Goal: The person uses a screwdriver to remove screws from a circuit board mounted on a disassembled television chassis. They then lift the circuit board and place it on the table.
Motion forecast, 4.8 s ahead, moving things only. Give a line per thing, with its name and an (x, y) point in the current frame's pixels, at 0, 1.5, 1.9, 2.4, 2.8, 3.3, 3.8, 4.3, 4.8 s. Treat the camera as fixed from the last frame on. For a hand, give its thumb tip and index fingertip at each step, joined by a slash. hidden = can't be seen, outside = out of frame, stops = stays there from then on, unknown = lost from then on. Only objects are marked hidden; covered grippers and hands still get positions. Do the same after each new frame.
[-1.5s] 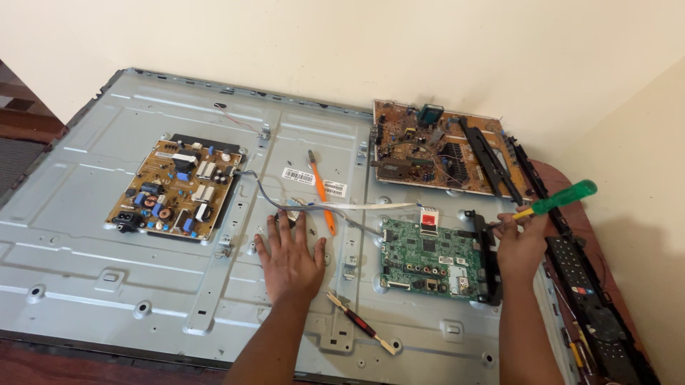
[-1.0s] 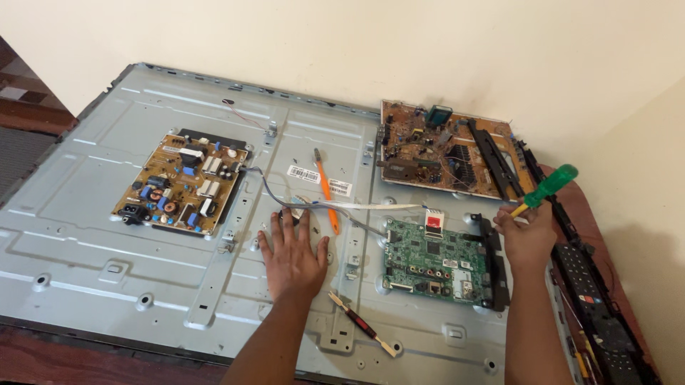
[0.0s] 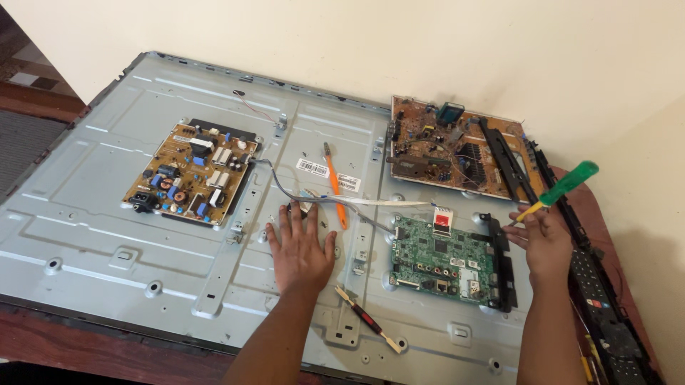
green-handled screwdriver with yellow shaft: (548, 198) (557, 208) (557, 209) (551, 201) (561, 208) (562, 211) (560, 214) (562, 217) (550, 210)
right hand: (527, 216)/(521, 210) (525, 216)/(527, 220) (522, 217)/(524, 206) (516, 213)/(524, 209) (539, 212)/(537, 213) (545, 214)/(545, 207) (544, 209)/(561, 198) (556, 200)/(580, 199) (568, 198)/(594, 199)

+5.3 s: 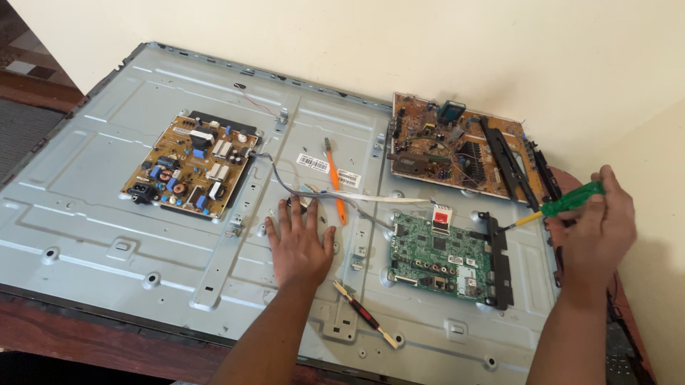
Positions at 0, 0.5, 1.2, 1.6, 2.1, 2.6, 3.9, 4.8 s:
green-handled screwdriver with yellow shaft: (551, 209) (546, 206) (544, 220) (535, 213) (543, 219) (548, 215) (529, 201) (530, 199)
right hand: (592, 195)/(601, 169) (582, 188)/(579, 171) (590, 206)/(593, 193) (558, 195)/(562, 182) (572, 198)/(581, 193) (565, 213)/(590, 184) (542, 197)/(564, 174) (547, 192)/(567, 169)

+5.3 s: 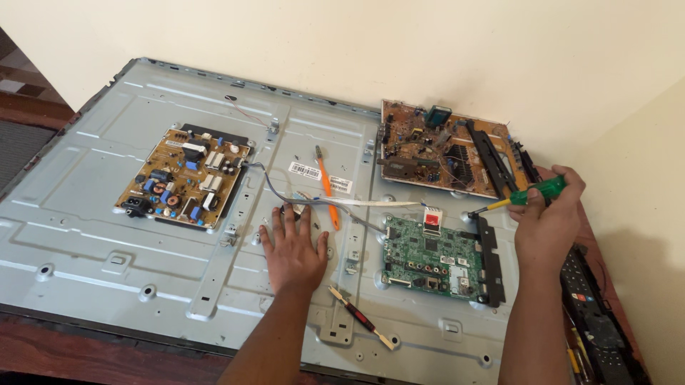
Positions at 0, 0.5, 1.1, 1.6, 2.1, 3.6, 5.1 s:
right hand: (535, 190)/(555, 169) (539, 192)/(560, 171) (536, 183)/(551, 167) (536, 182)/(551, 165) (534, 176)/(553, 165) (535, 172)/(539, 163) (535, 176)/(539, 163)

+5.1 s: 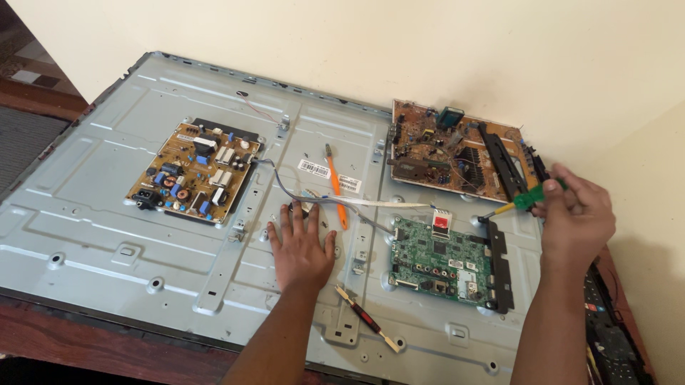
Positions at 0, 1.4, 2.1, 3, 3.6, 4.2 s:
right hand: (552, 181)/(556, 168) (570, 186)/(565, 171) (557, 181)/(562, 168) (559, 186)/(563, 173) (551, 189)/(552, 166) (554, 190)/(581, 176)

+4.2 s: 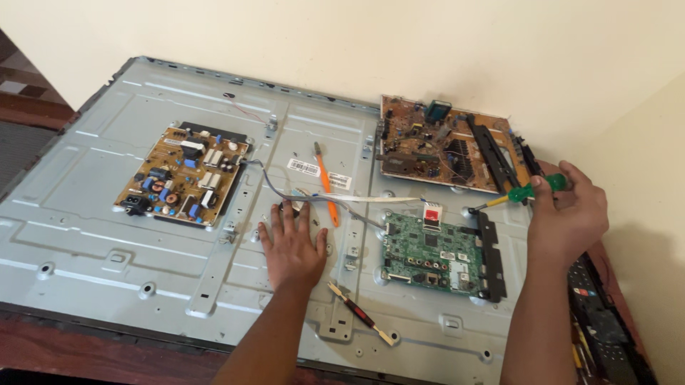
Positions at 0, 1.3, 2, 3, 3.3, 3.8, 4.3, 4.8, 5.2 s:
green-handled screwdriver with yellow shaft: (517, 195) (479, 307) (489, 303) (492, 303) (493, 308) (504, 335) (408, 337) (419, 321) (428, 321)
large brown circuit board: (448, 144) (448, 144) (456, 141) (452, 144) (449, 136) (305, 237) (256, 287) (259, 296) (270, 300)
black plastic strips: (492, 154) (492, 154) (503, 148) (500, 147) (509, 137) (382, 256) (321, 300) (324, 308) (329, 312)
red and black double-ended tool: (360, 312) (360, 312) (360, 312) (360, 312) (360, 312) (360, 312) (379, 319) (400, 327) (406, 329)
left hand: (323, 230)/(303, 202) (374, 159)/(357, 165) (406, 132)/(393, 148) (398, 141)/(395, 151) (363, 150)/(365, 155) (173, 283)/(193, 269) (107, 345)/(140, 323) (114, 348)/(143, 328) (136, 341)/(157, 326)
right hand: (537, 178)/(563, 163) (538, 272)/(523, 260) (555, 265)/(541, 255) (554, 264)/(541, 255) (555, 271)/(540, 264) (507, 289)/(497, 276) (398, 361)/(402, 336) (413, 343)/(416, 327) (409, 330)/(424, 307)

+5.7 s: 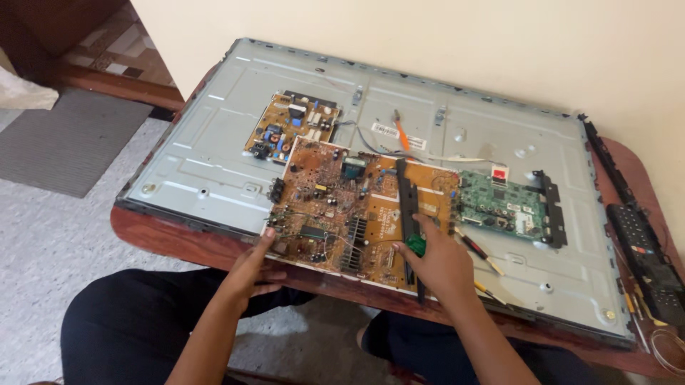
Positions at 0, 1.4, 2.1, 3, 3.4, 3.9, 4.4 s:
green-handled screwdriver with yellow shaft: (433, 257) (629, 248) (628, 275) (529, 251) (515, 254) (514, 253) (501, 247)
large brown circuit board: (364, 219) (349, 215) (355, 216) (366, 215) stops
black plastic strips: (410, 222) (609, 211) (616, 238) (612, 257) stops
left hand: (268, 234)/(276, 249) (269, 249)/(239, 242) (268, 250)/(234, 242) (234, 269)/(214, 262) (224, 275)/(210, 265) (300, 263)/(282, 212) (303, 247)/(305, 222)
right hand: (395, 245)/(417, 218) (595, 245)/(624, 243) (605, 269)/(635, 278) (568, 247)/(551, 255) (552, 260)/(546, 262) (542, 262)/(552, 265) (537, 212)/(544, 204)

